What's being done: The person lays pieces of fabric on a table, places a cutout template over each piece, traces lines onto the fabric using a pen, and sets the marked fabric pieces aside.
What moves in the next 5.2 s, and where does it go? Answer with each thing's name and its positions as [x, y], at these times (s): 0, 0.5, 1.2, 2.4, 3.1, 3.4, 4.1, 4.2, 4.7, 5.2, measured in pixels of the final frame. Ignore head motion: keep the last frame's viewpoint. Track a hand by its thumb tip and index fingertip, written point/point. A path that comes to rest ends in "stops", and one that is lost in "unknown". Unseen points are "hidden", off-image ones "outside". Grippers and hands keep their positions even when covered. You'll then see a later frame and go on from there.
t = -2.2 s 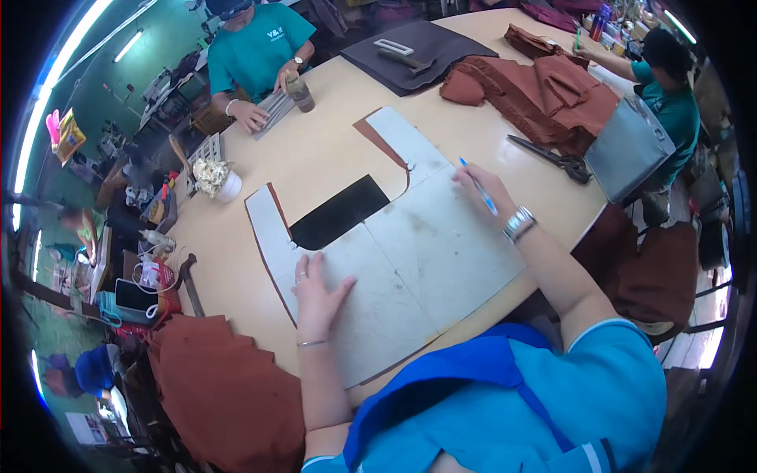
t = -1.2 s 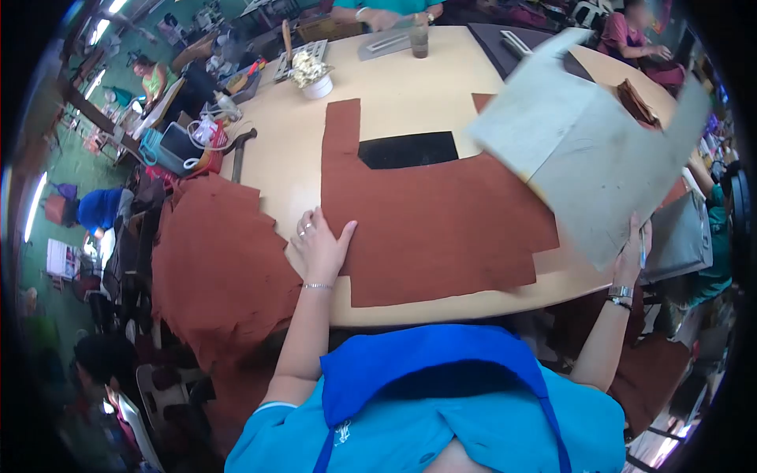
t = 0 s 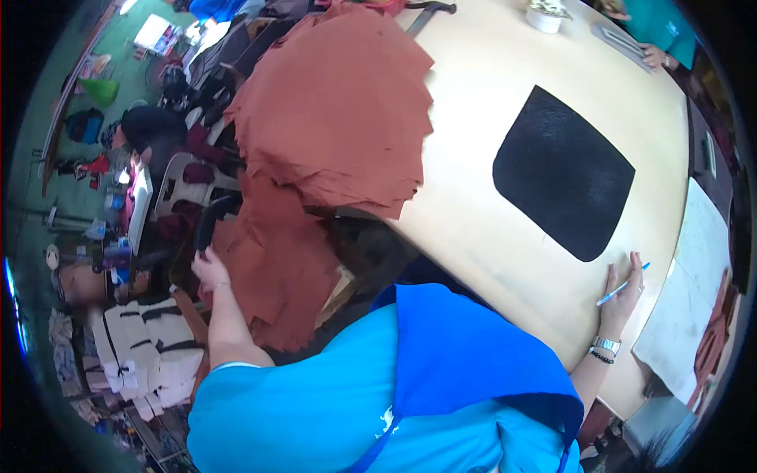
blue ballpoint pen: [622, 285] [623, 285] [648, 330] hidden [606, 324] [603, 341] stops
rust-brown fabric piece: [331, 106] [333, 98] [578, 225] [660, 62] [566, 202] [564, 213] [658, 161] stops
left hand: [209, 246]/[199, 250] [342, 153]/[343, 149] [515, 205]/[532, 204] [590, 6]/outside [476, 216]/[482, 213] [490, 107]/[481, 86] outside outside outside unknown
right hand: [618, 268]/[636, 253] [614, 270]/[634, 256] [637, 310]/[646, 306] unknown

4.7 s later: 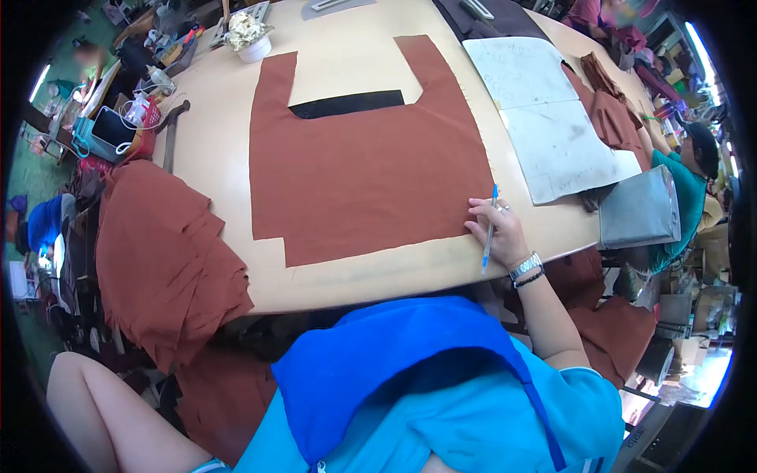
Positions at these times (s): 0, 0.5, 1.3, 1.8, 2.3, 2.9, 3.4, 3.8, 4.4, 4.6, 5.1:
pale cardboard cutout template: [539, 112] [539, 112] [536, 97] [500, 58] [375, 171] [373, 171] [377, 174] [370, 182] stops
blue ballpoint pen: [490, 228] [489, 227] [595, 191] [574, 182] [541, 170] [498, 175] [495, 167] [502, 170] [512, 152] [461, 130] [397, 103]
left hand: outside outside [369, 283]/[358, 238] [320, 161]/[373, 155] [257, 196]/[245, 177] [266, 195]/[250, 179] [264, 194]/[248, 179] [257, 196]/[247, 180] [304, 157]/[293, 134] [347, 136]/[341, 110] [351, 142]/[345, 114]
right hand: [470, 224]/[475, 212] [470, 225]/[475, 213] [581, 158]/[586, 159] [640, 72]/[604, 49] [497, 160]/[497, 142] [471, 173]/[488, 151] [476, 169]/[485, 152] [479, 171]/[483, 156] [502, 130]/[486, 128] [440, 114]/[434, 107] [371, 106]/[374, 106]

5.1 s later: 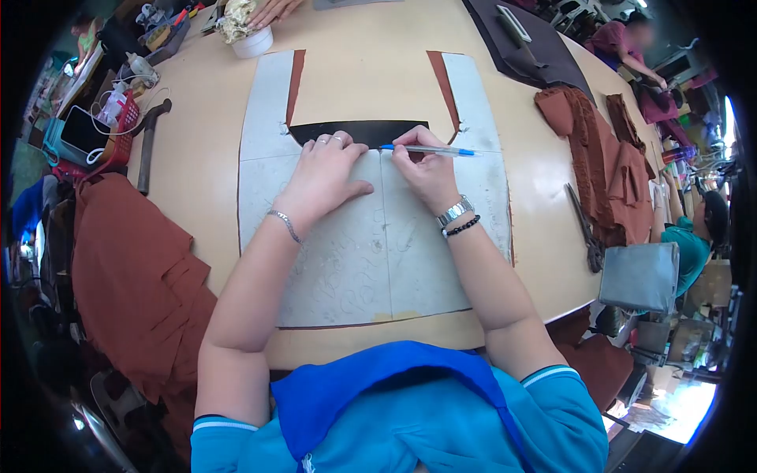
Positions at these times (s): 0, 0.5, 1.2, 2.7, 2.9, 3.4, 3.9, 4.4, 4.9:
pale cardboard cutout template: [384, 231] [384, 231] [384, 231] [384, 231] [384, 231] [379, 221] [400, 246] [564, 172] [560, 171]
blue ballpoint pen: [428, 149] [420, 153] [321, 121] [480, 148] [494, 214] [513, 256] [556, 293] [610, 276] [481, 254]
rust-brown fabric piece: [444, 89] [444, 89] [444, 89] [444, 89] [444, 89] [444, 89] [444, 89] [368, 215] [147, 406]
left hand: [365, 188]/[361, 150] [342, 206]/[318, 168] [343, 204]/[304, 154] [342, 203]/[310, 159] [339, 222]/[307, 172] [335, 317]/[295, 267] [302, 288]/[269, 252] [256, 228]/[244, 223] [122, 426]/[115, 416]
right hand: [396, 147]/[399, 147] [391, 150]/[393, 150] [296, 131]/[300, 130] [469, 131]/[471, 126] [483, 211]/[496, 192] [497, 249]/[512, 224] [535, 266]/[536, 246] [615, 256]/[634, 251] [464, 243]/[467, 218]

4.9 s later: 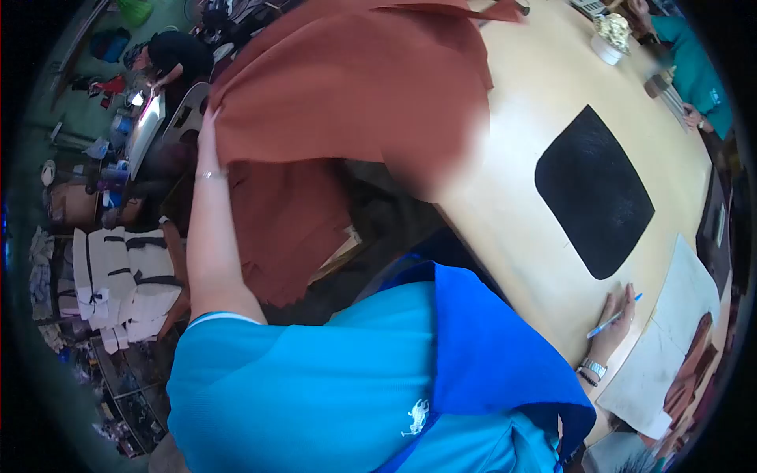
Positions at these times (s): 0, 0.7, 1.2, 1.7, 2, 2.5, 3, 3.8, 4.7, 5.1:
blue ballpoint pen: [614, 316] [614, 318] [617, 319] [627, 289] [650, 418] hidden [675, 317] [634, 385] [669, 271] [667, 271]
rust-brown fabric piece: [355, 95] [332, 223] stops
rust-brown fabric piece: [391, 62] [391, 62] [406, 43] [589, 185] [610, 293] [676, 161] [670, 171] [592, 253] [594, 246] [587, 244]
left hand: [220, 104]/[221, 96] [333, 91]/[328, 69] [387, 39]/[388, 37] [601, 274]/[612, 270] [534, 207]/[556, 204] [664, 46]/[658, 45] [608, 135]/[611, 130] [516, 257]/[525, 233] [527, 271]/[553, 237] unknown
right hand: [614, 298]/[630, 285] [615, 301]/[630, 289] [615, 303]/[633, 295] [622, 268]/[636, 254] [651, 387]/[668, 377] unknown

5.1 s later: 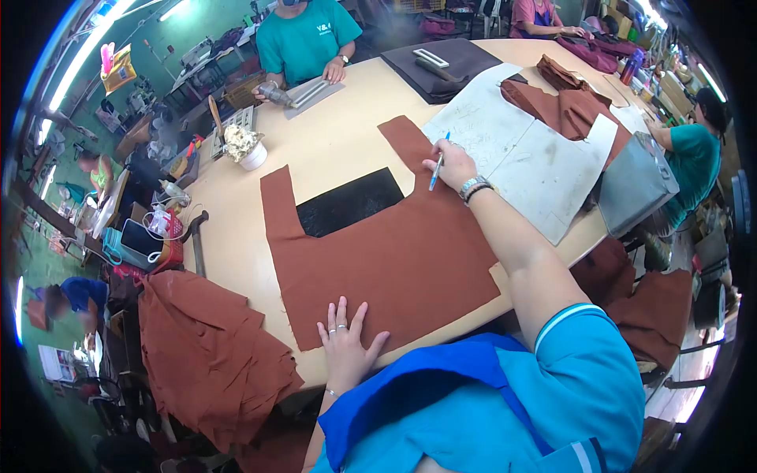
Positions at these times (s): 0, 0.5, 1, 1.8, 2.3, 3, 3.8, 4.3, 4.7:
pale cardboard cutout template: [523, 144] [519, 152] [569, 87] [582, 114] [580, 121] [396, 184] [392, 275] [391, 270] [390, 268]
blue ballpoint pen: [439, 162] hidden hidden [670, 181] [667, 181] [576, 212] [505, 233] [497, 231] [517, 233]
rust-brown fabric piece: [384, 266] [396, 149] stops
right hand: [425, 164]/[438, 155] [569, 196]/[587, 193] [612, 92]/[610, 78] [634, 115]/[636, 96] [630, 120]/[631, 101] [518, 81]/[490, 65] [478, 241]/[484, 211] [475, 239]/[483, 212] [489, 228]/[489, 212]

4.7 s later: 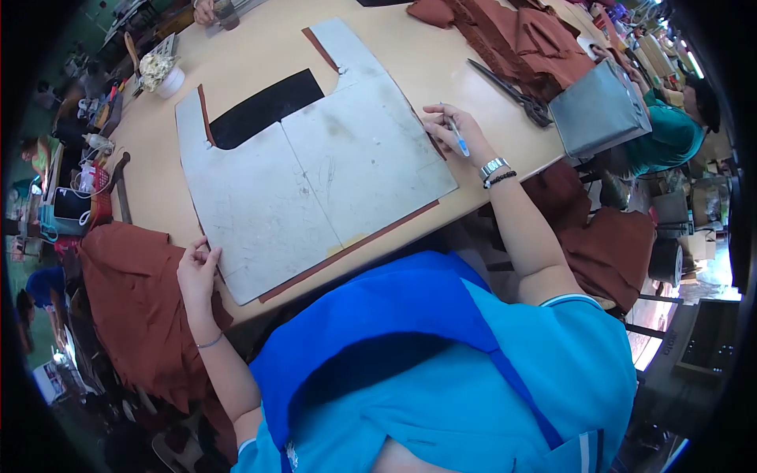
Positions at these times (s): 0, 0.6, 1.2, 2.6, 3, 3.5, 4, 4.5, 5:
blue ballpoint pen: [458, 137] [456, 132] [453, 127] [306, 112] [271, 108] [233, 124] [297, 80] [369, 61] [392, 58]
left hand: [217, 248]/[205, 238] [218, 251]/[205, 240] [218, 233]/[198, 219] [274, 163]/[260, 147] [263, 173]/[234, 153] [263, 173]/[228, 148] [263, 171]/[236, 151] unknown
right hand: [424, 130]/[425, 114] [424, 133]/[426, 114] [421, 115]/[420, 104] [282, 120]/[285, 117] [248, 122]/[249, 120] [216, 144]/[219, 142] [271, 89]/[272, 88] [344, 72]/[349, 74] [366, 55]/[365, 61]

